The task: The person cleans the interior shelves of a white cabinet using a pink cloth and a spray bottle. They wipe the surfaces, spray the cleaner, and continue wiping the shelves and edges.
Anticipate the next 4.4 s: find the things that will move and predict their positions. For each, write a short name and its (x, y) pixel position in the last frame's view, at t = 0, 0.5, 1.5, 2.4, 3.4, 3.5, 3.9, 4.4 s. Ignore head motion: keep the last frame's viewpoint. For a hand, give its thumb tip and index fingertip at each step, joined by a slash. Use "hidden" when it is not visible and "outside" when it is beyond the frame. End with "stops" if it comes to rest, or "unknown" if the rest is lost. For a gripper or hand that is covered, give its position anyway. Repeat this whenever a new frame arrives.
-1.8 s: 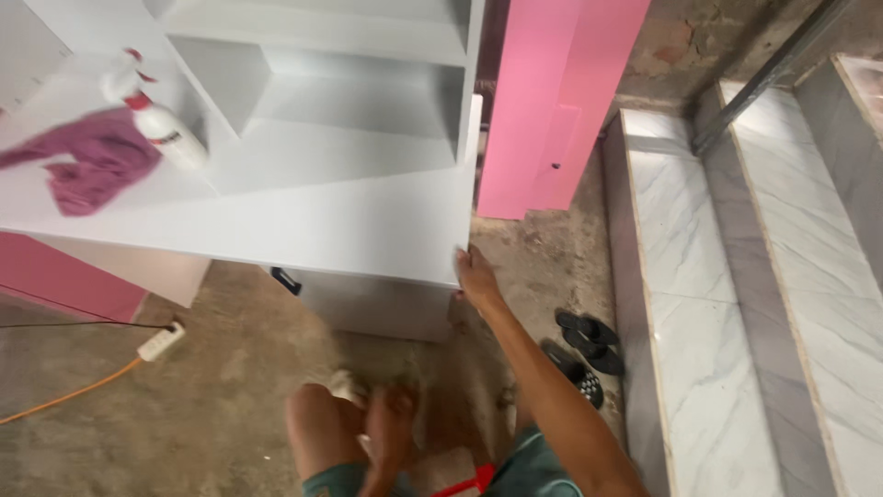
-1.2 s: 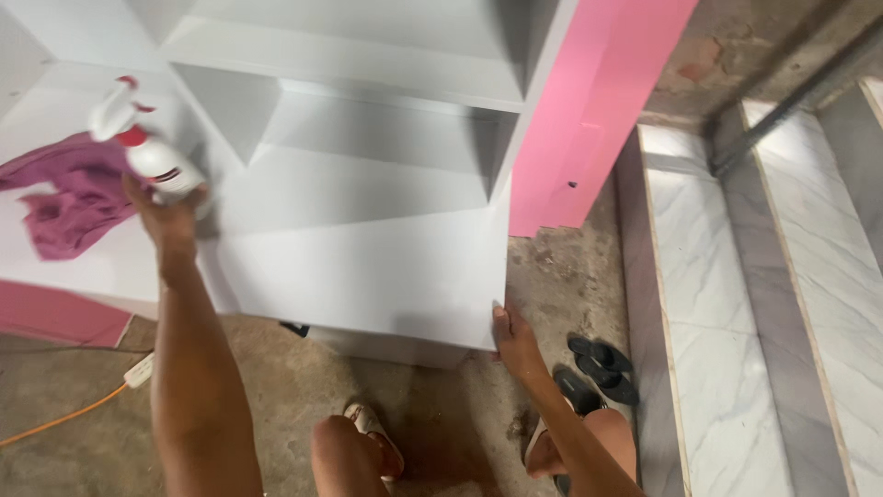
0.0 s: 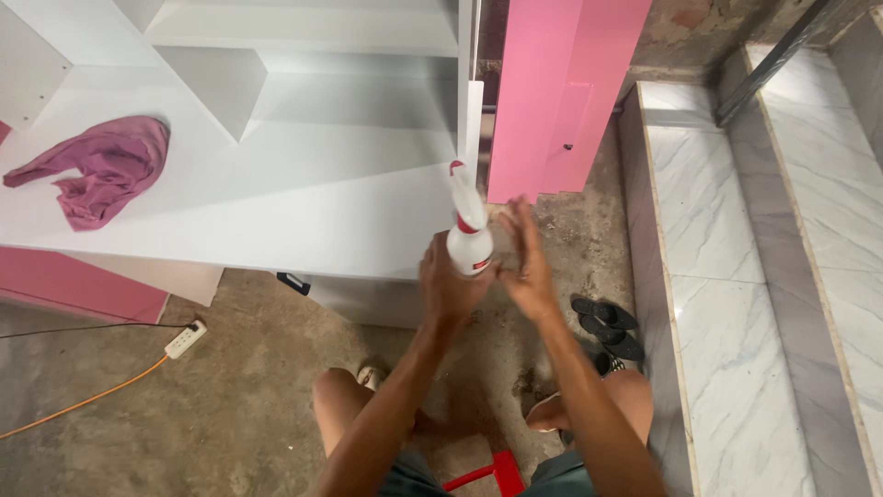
white spray bottle with red nozzle: (469, 232) (550, 284) (521, 228) (518, 131) (509, 263) (507, 264) (509, 278) (495, 267)
left hand: (496, 266)/(457, 238) (500, 278)/(491, 257) (477, 252)/(448, 211) (479, 254)/(450, 213) (472, 217)/(472, 194) (473, 221)/(473, 201) (465, 233)/(469, 227) (447, 203)/(446, 226)
right hand: (491, 273)/(525, 203) (513, 271)/(517, 265) (501, 218)/(501, 201) (500, 124)/(498, 107) (497, 267)/(485, 248) (493, 271)/(485, 256) (481, 277)/(483, 269) (456, 262)/(459, 245)

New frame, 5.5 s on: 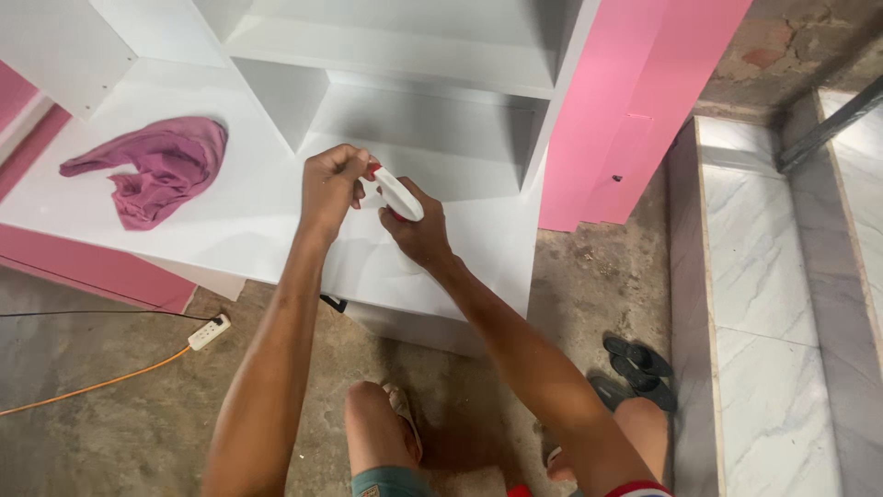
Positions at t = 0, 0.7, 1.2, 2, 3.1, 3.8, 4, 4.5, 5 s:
white spray bottle with red nozzle: (404, 214) (467, 246) (484, 247) (367, 208) stops
left hand: (364, 157)/(378, 172) (411, 166)/(439, 165) (427, 165)/(453, 162) (397, 243)/(354, 222) (391, 256)/(350, 230) stops
right hand: (384, 217)/(382, 196) (445, 247)/(447, 231) (455, 243)/(459, 223) (543, 264)/(552, 250) (535, 258)/(534, 254) (536, 250)/(533, 247) (534, 255)/(532, 252) (533, 261)/(533, 260) (532, 261)/(533, 262)

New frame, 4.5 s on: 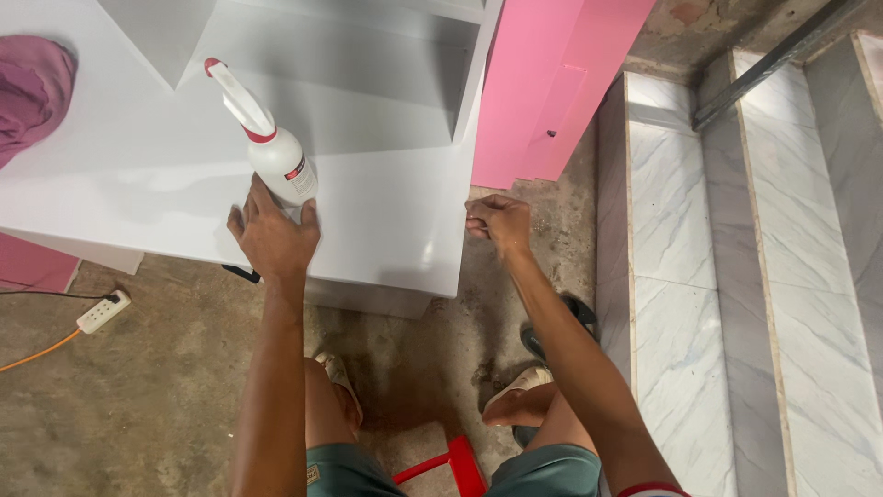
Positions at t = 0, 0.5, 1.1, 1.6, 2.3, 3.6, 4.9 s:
right hand: (470, 215)/(470, 213) (468, 215)/(470, 216) (467, 211)/(470, 212) (469, 200)/(471, 200) (474, 162)/(477, 163) (474, 182)/(472, 181) (477, 159)/(473, 157)

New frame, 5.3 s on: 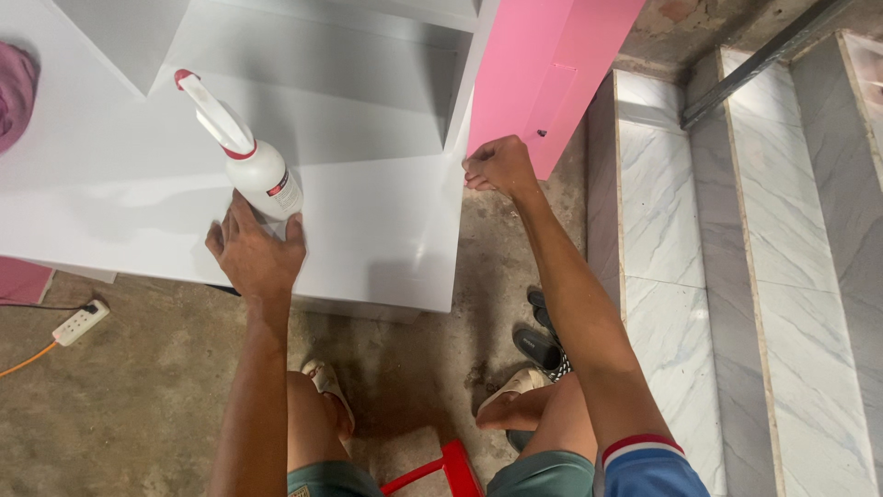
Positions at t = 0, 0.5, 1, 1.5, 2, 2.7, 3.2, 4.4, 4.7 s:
right hand: (465, 172)/(462, 170) (464, 132)/(467, 132) (465, 193)/(462, 190) (459, 225)/(462, 220) (458, 222)/(461, 220) (458, 216)/(461, 215) (456, 214)/(459, 213) (463, 219)/(460, 217) (463, 208)/(460, 206)

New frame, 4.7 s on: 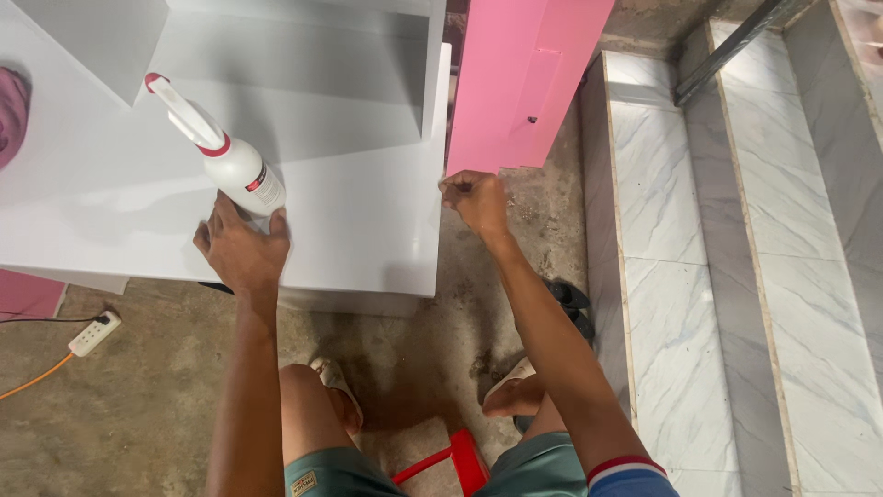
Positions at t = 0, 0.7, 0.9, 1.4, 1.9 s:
right hand: (444, 194)/(440, 191) (446, 196)/(443, 194) (445, 201)/(443, 200) (447, 189)/(443, 187) (450, 172)/(445, 167)

